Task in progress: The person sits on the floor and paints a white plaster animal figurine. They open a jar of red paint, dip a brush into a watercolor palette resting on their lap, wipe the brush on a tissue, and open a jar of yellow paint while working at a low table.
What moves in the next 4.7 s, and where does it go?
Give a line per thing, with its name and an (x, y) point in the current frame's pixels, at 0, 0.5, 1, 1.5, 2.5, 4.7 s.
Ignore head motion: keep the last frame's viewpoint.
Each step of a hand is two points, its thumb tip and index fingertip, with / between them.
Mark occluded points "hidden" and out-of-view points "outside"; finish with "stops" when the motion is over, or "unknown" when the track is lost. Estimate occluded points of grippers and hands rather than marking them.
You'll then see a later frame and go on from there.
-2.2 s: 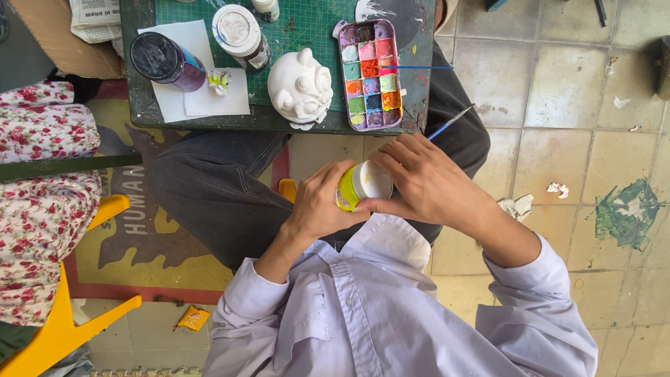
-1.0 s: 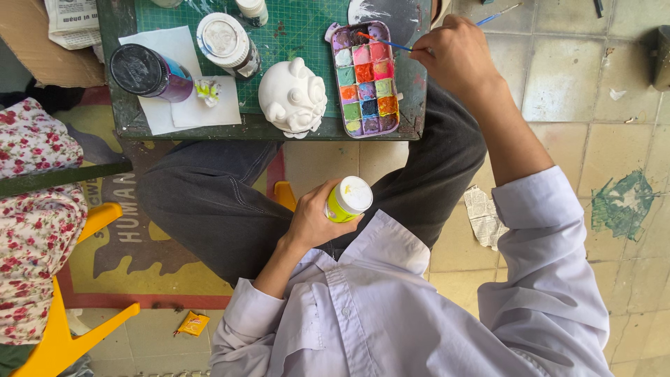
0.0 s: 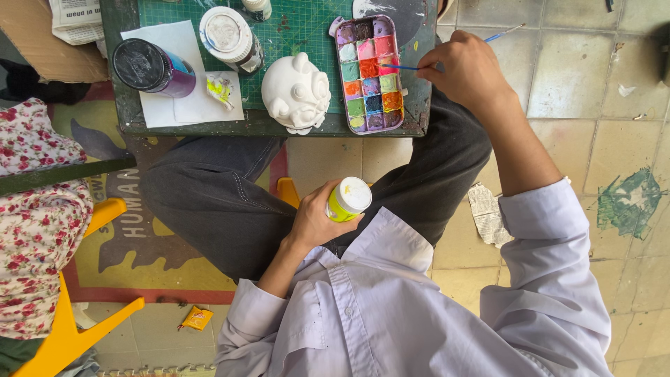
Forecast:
neon yellow paint jar: (343, 203) (345, 198) (357, 189) (372, 221) (359, 213) (337, 197)
white jar lid: (355, 193) (357, 188) (378, 182) (391, 219) (380, 216) hidden
blue paintbrush with brown tip: (492, 38) (499, 32) (433, 129) (442, 146) (441, 151) hidden
left hand: (361, 217)/(347, 182) (361, 208)/(347, 174) (373, 205)/(360, 164) (390, 240)/(387, 203) (368, 233)/(374, 188) (356, 209)/(346, 173)
right hand: (420, 74)/(423, 67) (404, 84)/(414, 55) (370, 212)/(378, 163) (377, 232)/(388, 197) (401, 233)/(375, 194) outside

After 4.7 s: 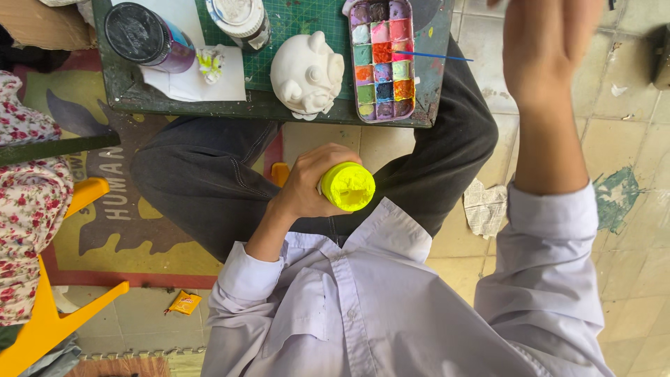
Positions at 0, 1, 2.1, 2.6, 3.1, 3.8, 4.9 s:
neon yellow paint jar: (344, 186) (360, 191) (361, 188) (359, 191) (358, 189) (350, 179) (367, 158)
blue paintbrush with brown tip: hidden (439, 230) (416, 217) (418, 209) (420, 198) (437, 178) (424, 68)
left hand: (362, 199)/(356, 163) (374, 190)/(364, 160) (379, 201)/(366, 163) (378, 205)/(366, 165) (376, 204)/(364, 164) (366, 192)/(351, 154) (382, 175)/(374, 138)
right hand: outside (492, 282)/(479, 244) (405, 236)/(420, 219) (422, 219)/(424, 208) (444, 195)/(433, 196) (495, 164)/(464, 176) (468, 62)/(444, 73)

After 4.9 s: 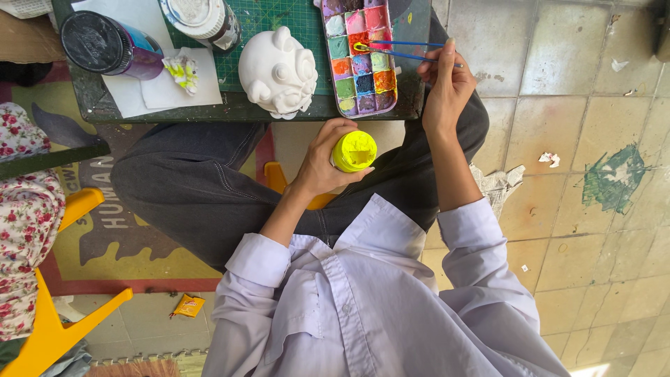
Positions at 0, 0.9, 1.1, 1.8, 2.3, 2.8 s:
neon yellow paint jar: (353, 153) (348, 152) (348, 153) (342, 168) stops
blue paintbrush with brown tip: (408, 57) (420, 52) (425, 51) (416, 195) (418, 193) (407, 204)
left hand: (369, 171)/(358, 133) (365, 171)/(352, 132) (365, 171)/(351, 133) (360, 180)/(344, 143) stops
right hand: (453, 48)/(429, 61) (469, 34)/(444, 53) (477, 34)/(451, 53) (443, 199)/(442, 192) (444, 198)/(441, 191) (413, 227)/(424, 204)

